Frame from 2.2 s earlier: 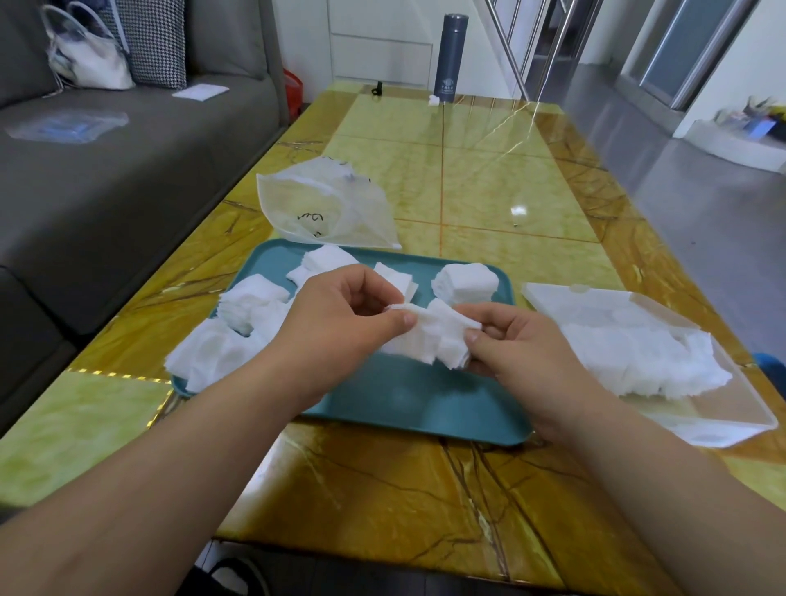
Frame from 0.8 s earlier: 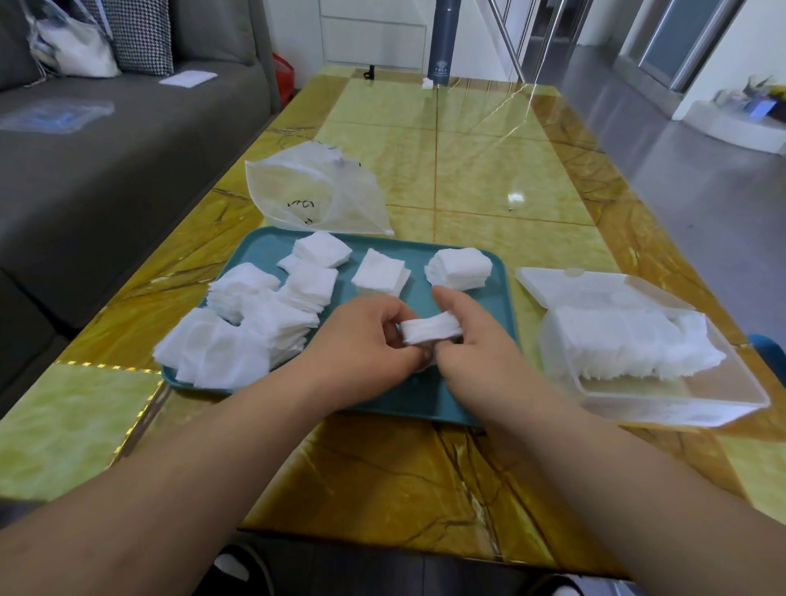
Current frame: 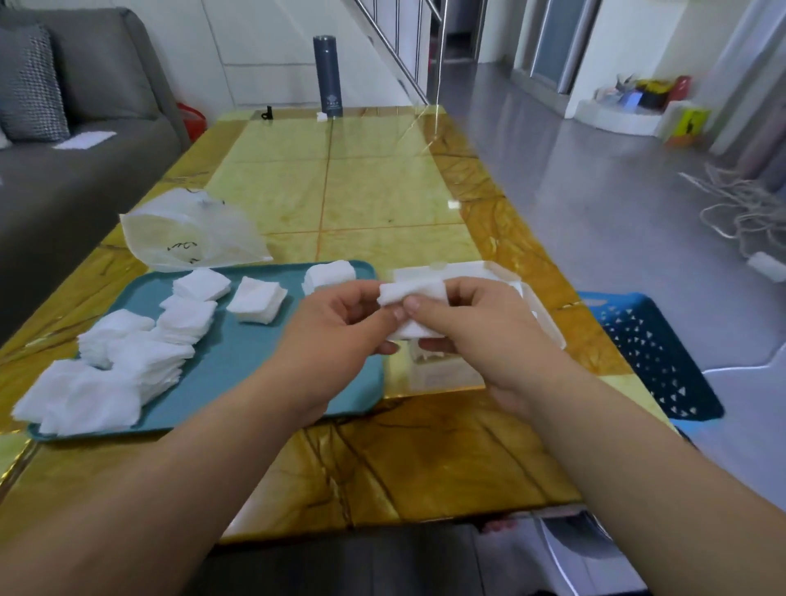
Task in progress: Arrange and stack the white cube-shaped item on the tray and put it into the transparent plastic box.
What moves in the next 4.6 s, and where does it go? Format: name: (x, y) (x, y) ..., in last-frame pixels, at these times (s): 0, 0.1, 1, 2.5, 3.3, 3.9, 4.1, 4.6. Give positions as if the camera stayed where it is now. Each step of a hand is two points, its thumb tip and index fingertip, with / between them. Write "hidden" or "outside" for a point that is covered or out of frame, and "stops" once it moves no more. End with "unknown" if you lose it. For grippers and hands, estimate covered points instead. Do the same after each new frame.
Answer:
stack of white cotton pads: (414, 306) (447, 291) (575, 266) (483, 293) (492, 294) (497, 297) (494, 299) (482, 307)
left hand: (401, 310)/(404, 294) (410, 304)/(416, 291) (536, 310)/(542, 313) (474, 336)/(479, 332) (465, 329)/(476, 307) (484, 324)/(480, 326) (467, 323)/(464, 329) (463, 314)/(472, 295)
right hand: (409, 303)/(411, 305) (450, 279)/(454, 291) (575, 266)/(577, 272) (503, 306)/(499, 296) (492, 284)/(498, 275) (485, 288)/(500, 282) (486, 294)/(489, 288) (496, 287)/(491, 286)

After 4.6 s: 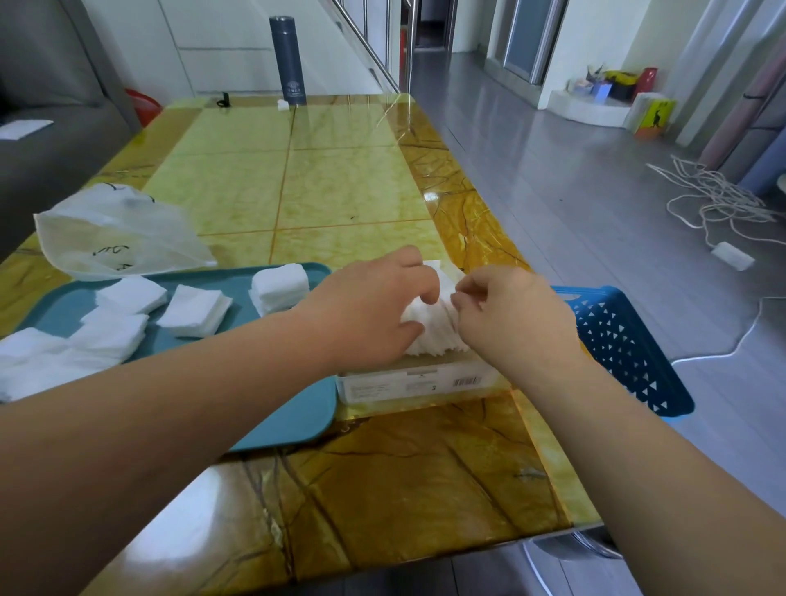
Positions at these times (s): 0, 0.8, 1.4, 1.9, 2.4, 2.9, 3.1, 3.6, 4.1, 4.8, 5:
stack of white cotton pads: (447, 313) (460, 310) (471, 308) stops
stack of white cotton pads: (279, 289) (279, 289) (279, 289) (270, 287) (258, 296) (248, 338) (253, 345) (230, 337) (229, 324) (226, 325) (222, 333)
stack of white cotton pads: (194, 311) (194, 311) (194, 311) (199, 305) (194, 357) (187, 356) (177, 355) hidden hidden hidden hidden
left hand: (425, 324)/(435, 302) (410, 333)/(406, 339) (266, 372)/(277, 360) (227, 348)/(230, 307) (179, 358)/(198, 351) (176, 359)/(170, 316) (159, 347)/(162, 299) (183, 370)/(217, 319) (197, 345)/(204, 328) (210, 356)/(220, 338) (198, 355)/(214, 338)
right hand: (461, 292)/(456, 290) (440, 343)/(433, 356) (298, 319)/(262, 308) (248, 345)/(251, 286) (270, 316)/(266, 271) (239, 337)/(241, 308) (240, 355)/(245, 329) (237, 351)/(202, 330) (241, 327)/(246, 289) (242, 326)/(238, 279) (200, 301)/(236, 284)

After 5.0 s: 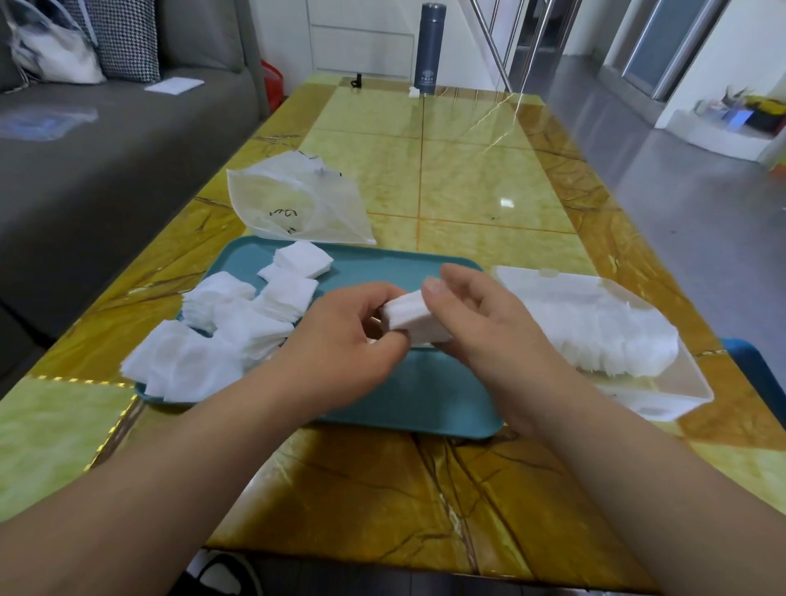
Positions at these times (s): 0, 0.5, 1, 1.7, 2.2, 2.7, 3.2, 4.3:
stack of white cotton pads: (415, 316) (432, 322) (447, 314) (471, 305) (425, 319) (419, 317) (421, 347) (499, 323)
left hand: (400, 333)/(421, 321) (426, 325)/(438, 308) (420, 300)/(427, 306) (416, 351)/(405, 335) (407, 331)/(437, 314) (412, 334)/(399, 285) (409, 366)/(397, 344) (485, 333)/(491, 315)
right hand: (422, 285)/(431, 271) (454, 286)/(417, 303) (438, 316)/(447, 311) (473, 304)/(466, 278) (434, 325)/(437, 283) (429, 338)/(427, 284) (437, 368)/(414, 304) (498, 337)/(494, 320)

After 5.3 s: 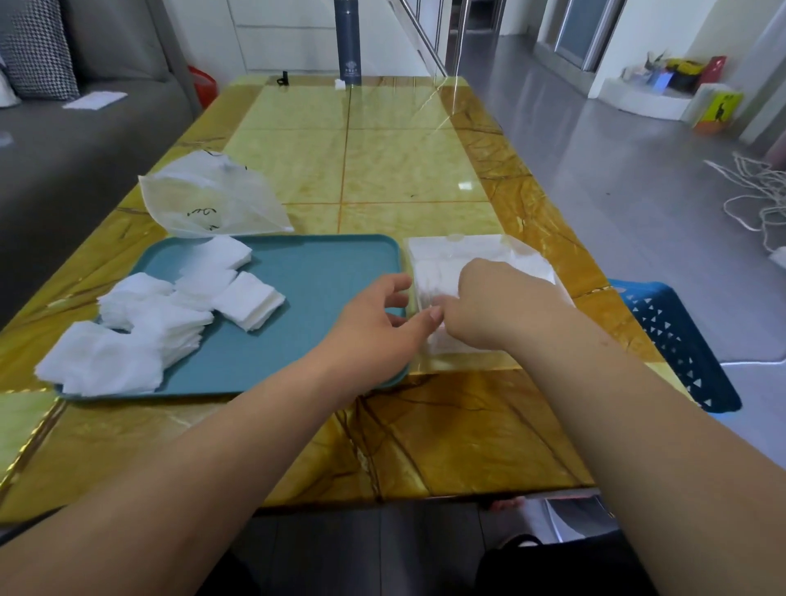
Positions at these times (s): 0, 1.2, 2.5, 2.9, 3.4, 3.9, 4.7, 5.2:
stack of white cotton pads: (437, 315) (452, 322) hidden hidden hidden hidden hidden hidden
stack of white cotton pads: (249, 301) (275, 302) (309, 288) (321, 291) (337, 270) (324, 279) (364, 283) (364, 283)
left hand: (439, 301)/(414, 270) (242, 306)/(252, 309) (290, 286)/(289, 261) (302, 313)/(308, 275) (292, 278)/(292, 265) (289, 271)/(299, 281) (288, 303)/(283, 300) (298, 324)/(291, 310)
right hand: (436, 301)/(467, 306) (294, 301)/(296, 283) (311, 276)/(308, 274) (310, 277)/(314, 273) (328, 275)/(321, 251) (314, 269)/(302, 248) (362, 278)/(360, 259) (362, 284)/(361, 261)

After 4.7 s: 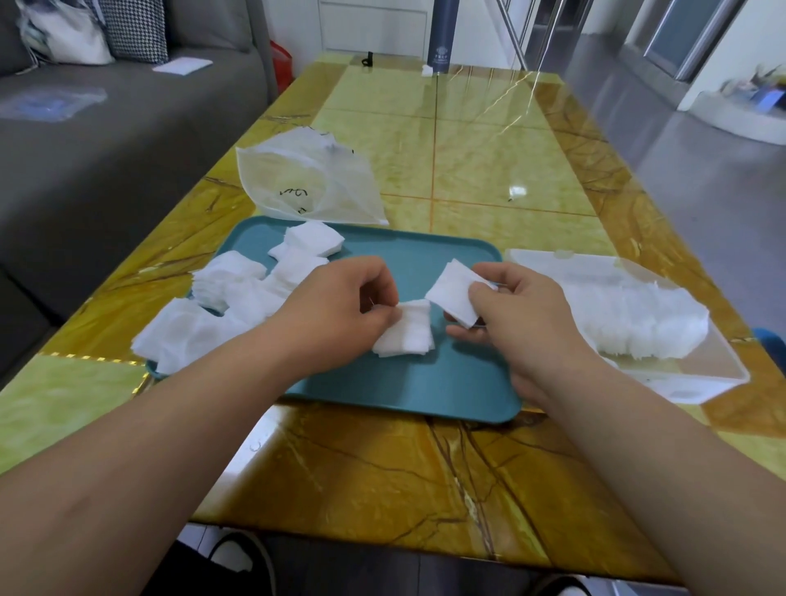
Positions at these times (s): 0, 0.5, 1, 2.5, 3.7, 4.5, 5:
stack of white cotton pads: (461, 292) (460, 292) (424, 302) (454, 299) (417, 293) (423, 289) (427, 285)
left hand: (393, 307)/(390, 304) (402, 333)/(399, 317) (406, 304)/(409, 290) (393, 332)/(385, 319) (410, 304)/(397, 274) (381, 284)/(386, 271) (406, 290)/(395, 291)
right hand: (475, 291)/(472, 268) (473, 297)/(473, 271) (438, 298)/(430, 275) (465, 292)/(457, 272) (432, 307)/(425, 265) (446, 314)/(440, 272) (441, 310)/(435, 267)

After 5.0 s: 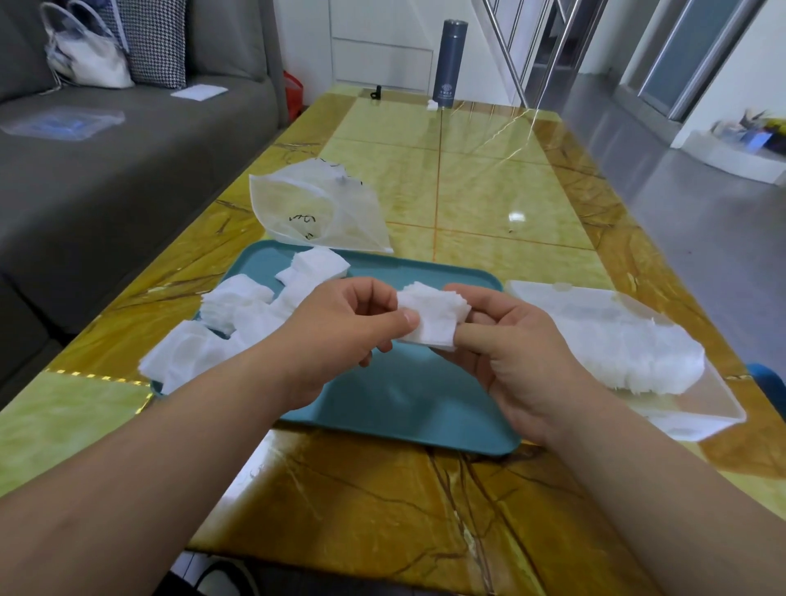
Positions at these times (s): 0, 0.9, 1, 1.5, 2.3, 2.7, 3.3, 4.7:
stack of white cotton pads: (431, 316) (406, 337) (396, 339) (377, 340) (326, 342) (411, 310) (412, 309) (383, 314)
loose pile of white cotton pads: (184, 355) (184, 355) (184, 355) (184, 355) (226, 378) (350, 361) (361, 360) (368, 344)
thick stack of white cotton pads: (258, 322) (258, 322) (258, 322) (258, 322) (258, 322) (383, 334) (385, 327) hidden
small stack of white cotton pads: (298, 292) (298, 292) (298, 292) (298, 292) (298, 292) (358, 291) (366, 285) (366, 285)
left hand: (410, 319)/(399, 320) (402, 346)/(389, 316) (385, 345)/(379, 337) (376, 341)/(372, 336) (238, 385)/(225, 327) (353, 354)/(346, 298) (369, 364)/(362, 329) (380, 322)/(365, 326)
right hand: (444, 340)/(439, 298) (423, 360)/(405, 314) (417, 353)/(393, 316) (396, 332)/(376, 304) (341, 344)/(324, 314) (415, 321)/(406, 280) (407, 314)/(395, 272) (382, 335)/(390, 289)

